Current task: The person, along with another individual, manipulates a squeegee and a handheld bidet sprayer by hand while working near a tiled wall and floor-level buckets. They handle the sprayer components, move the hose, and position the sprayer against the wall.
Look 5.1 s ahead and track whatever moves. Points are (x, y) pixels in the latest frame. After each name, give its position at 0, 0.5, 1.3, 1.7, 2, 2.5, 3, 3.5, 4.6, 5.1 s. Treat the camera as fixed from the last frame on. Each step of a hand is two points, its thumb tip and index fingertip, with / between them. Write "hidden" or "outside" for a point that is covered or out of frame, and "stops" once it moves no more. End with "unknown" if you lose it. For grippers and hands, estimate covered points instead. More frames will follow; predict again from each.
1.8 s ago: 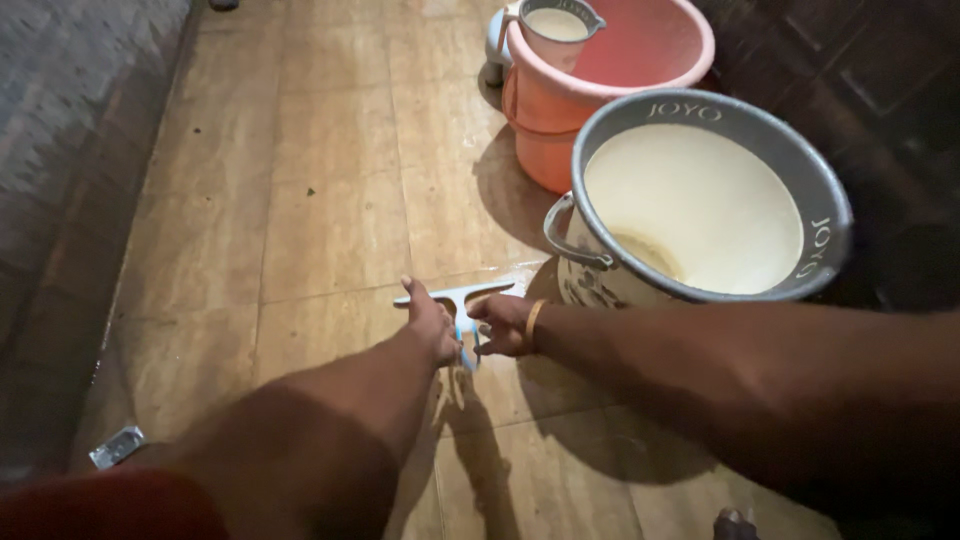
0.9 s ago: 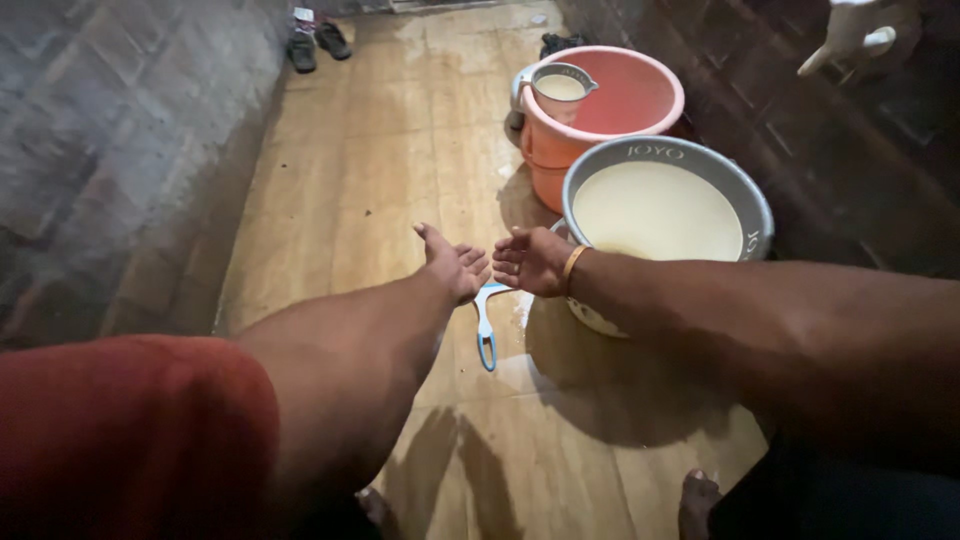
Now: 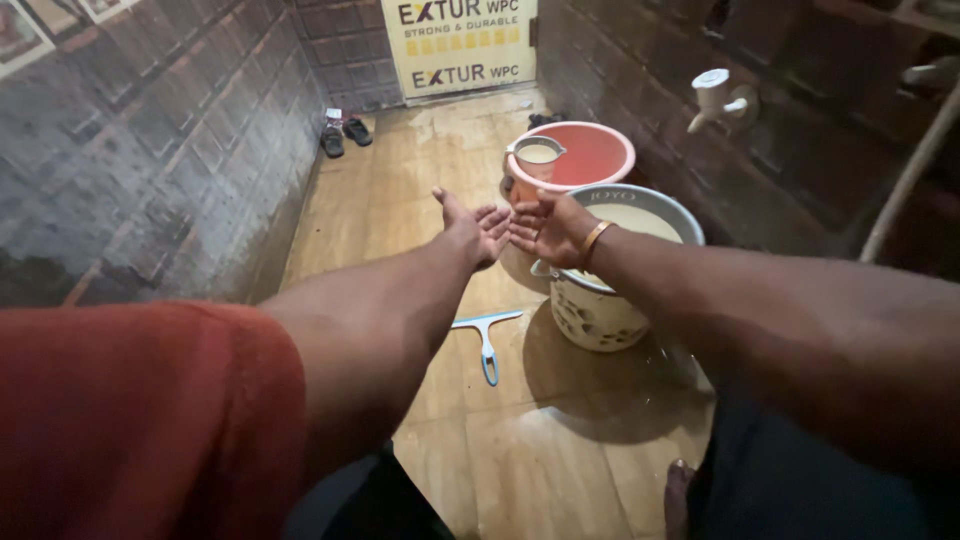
left hand: (437, 190)/(495, 208) (503, 135)/(565, 160) (790, 68)/(861, 124) (951, 10)/outside outside outside outside outside outside outside
right hand: (537, 192)/(517, 208) (617, 147)/(600, 160) (934, 118)/(877, 139) outside outside outside outside outside outside outside

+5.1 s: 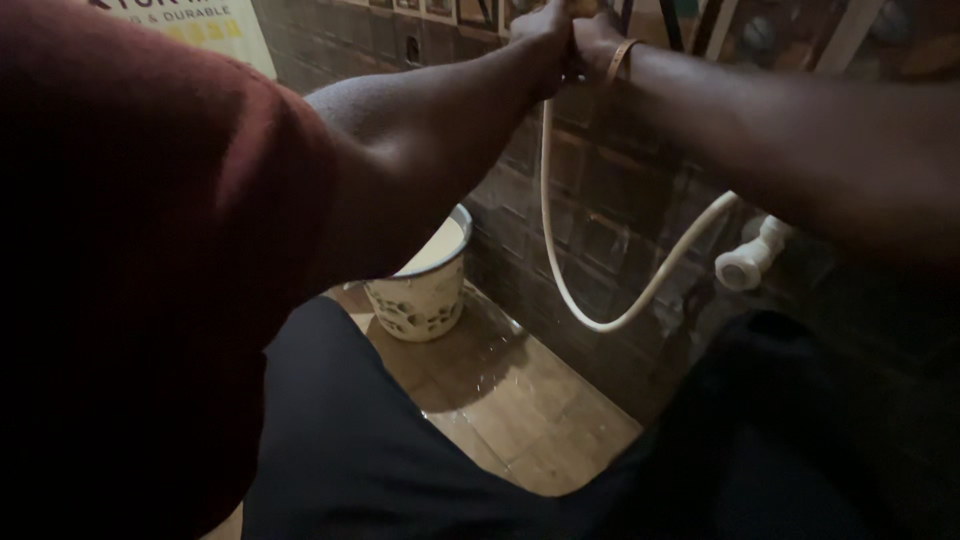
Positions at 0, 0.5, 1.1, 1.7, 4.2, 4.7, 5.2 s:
white bidet sprayer with hose: (570, 30) (582, 70) hidden hidden (681, 59) stops
left hand: outside/(579, 29) (586, 45)/(581, 66) (609, 77)/(604, 92) (625, 112)/(618, 121) unknown
right hand: (557, 12)/(540, 41) (585, 66)/(585, 64) (497, 358)/(496, 357) (380, 483)/(375, 488) (389, 458)/(391, 467) (392, 456)/(391, 465) (414, 414)/(411, 424)

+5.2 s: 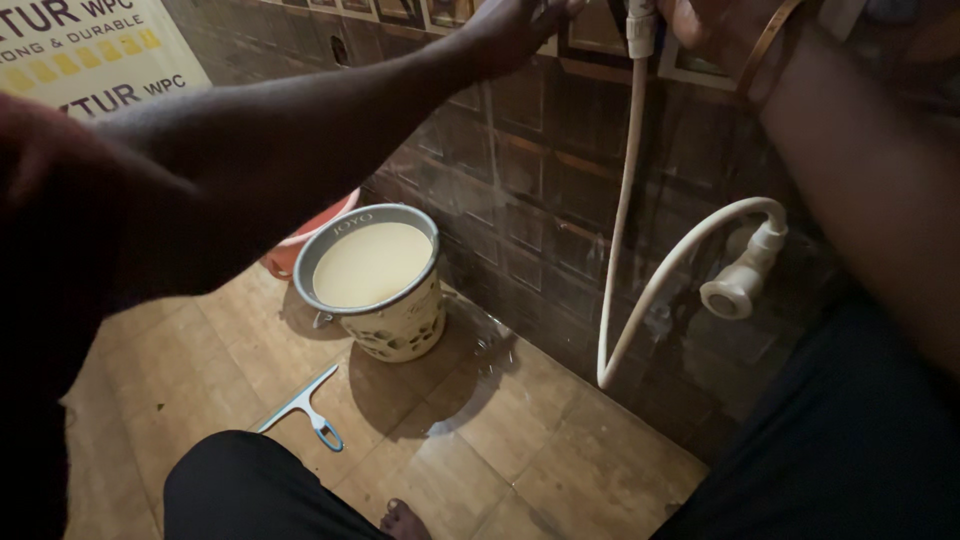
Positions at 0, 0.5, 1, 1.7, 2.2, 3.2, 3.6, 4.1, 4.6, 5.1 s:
white bidet sprayer with hose: (641, 18) (644, 32) (656, 27) (678, 21) (658, 8) outside outside outside outside outside
left hand: (572, 10)/outside (590, 41)/outside (612, 56)/outside (614, 61)/outside (576, 8)/outside outside outside outside unknown
right hand: (402, 438)/(401, 449) (632, 25)/(625, 41) outside outside outside outside outside outside outside outside

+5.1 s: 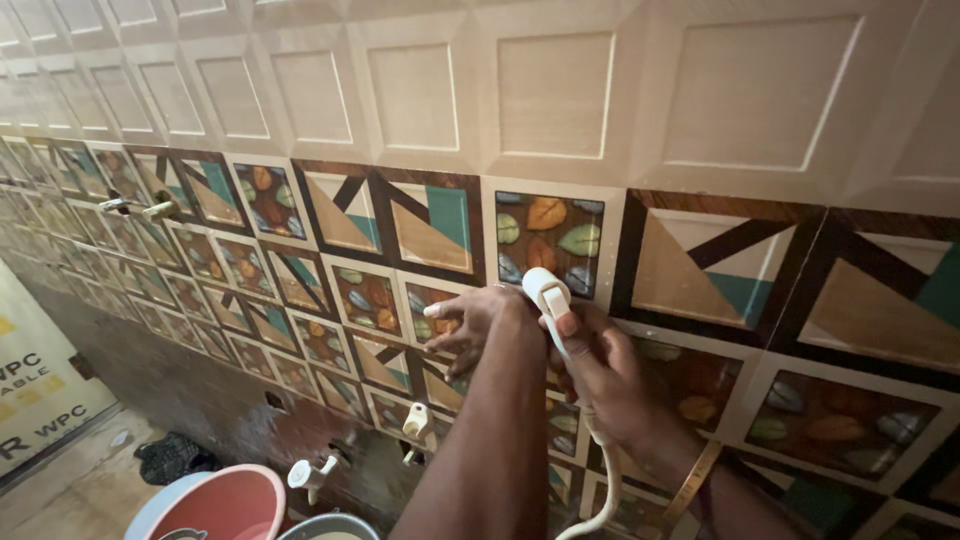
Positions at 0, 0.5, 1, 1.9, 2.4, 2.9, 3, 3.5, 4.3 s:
white bidet sprayer with hose: (564, 342) (565, 355) (567, 375) (547, 358) (539, 350) (544, 323) (552, 323) (557, 322) (563, 321)
right hand: (564, 323)/(545, 327) (564, 331)/(538, 339) (562, 343)/(541, 358) (532, 314)/(514, 343) (525, 304)/(501, 331) (539, 278)/(514, 314) (538, 278)/(513, 314) (540, 278)/(518, 307) (535, 295)/(528, 309)

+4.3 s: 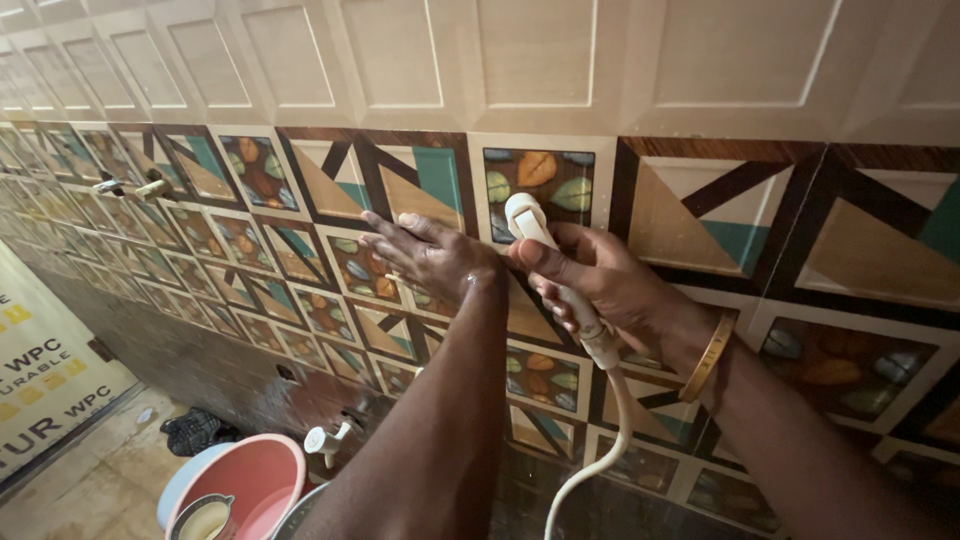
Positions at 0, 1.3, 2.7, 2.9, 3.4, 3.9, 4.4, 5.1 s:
white bidet sprayer with hose: (558, 278) (591, 279) (597, 268) (581, 266) (571, 275) (582, 282) (595, 286) (569, 282)
left hand: (401, 219)/(362, 216) (442, 220)/(398, 246) (431, 186)/(375, 200) (425, 187)/(367, 199) (441, 189)/(381, 200) (464, 201)/(457, 227) (457, 196)/(540, 241) (447, 180)/(540, 222)
right hand: (528, 252)/(522, 267) (561, 247)/(544, 259) (569, 241)/(554, 246) (555, 239)/(541, 246) (539, 246)/(532, 256) (553, 254)/(540, 259) (566, 251)/(554, 264) (540, 249)/(531, 268)

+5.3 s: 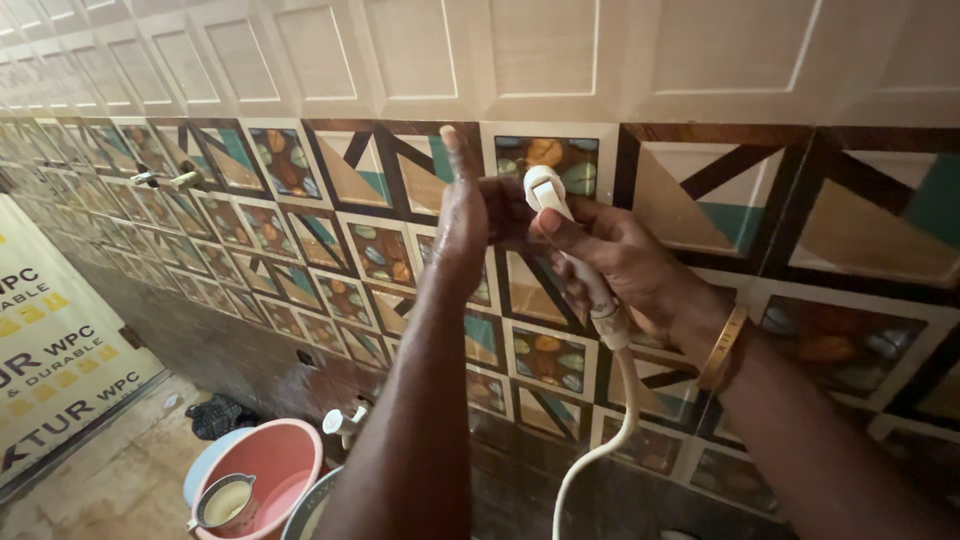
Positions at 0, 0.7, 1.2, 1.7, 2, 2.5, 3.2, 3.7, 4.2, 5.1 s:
white bidet sprayer with hose: (574, 253) (540, 255) (575, 256) (631, 255) (644, 254) (656, 250) (624, 245) (558, 235) (525, 241) (565, 244)
left hand: (440, 140)/(528, 188) (386, 214)/(425, 232) (464, 215)/(426, 239) (514, 180)/(519, 198) (553, 138)/(594, 183) (568, 153)/(635, 224) (519, 138)/(590, 187) (411, 130)/(456, 157) (429, 168)/(373, 168) (447, 172)/(388, 180)
right hand: (545, 217)/(538, 240) (510, 224)/(506, 243) (546, 225)/(538, 236) (605, 222)/(593, 230) (625, 217)/(604, 217) (637, 209)/(613, 212) (600, 208)/(589, 210) (530, 208)/(524, 211) (497, 210)/(492, 224) (537, 221)/(536, 230)

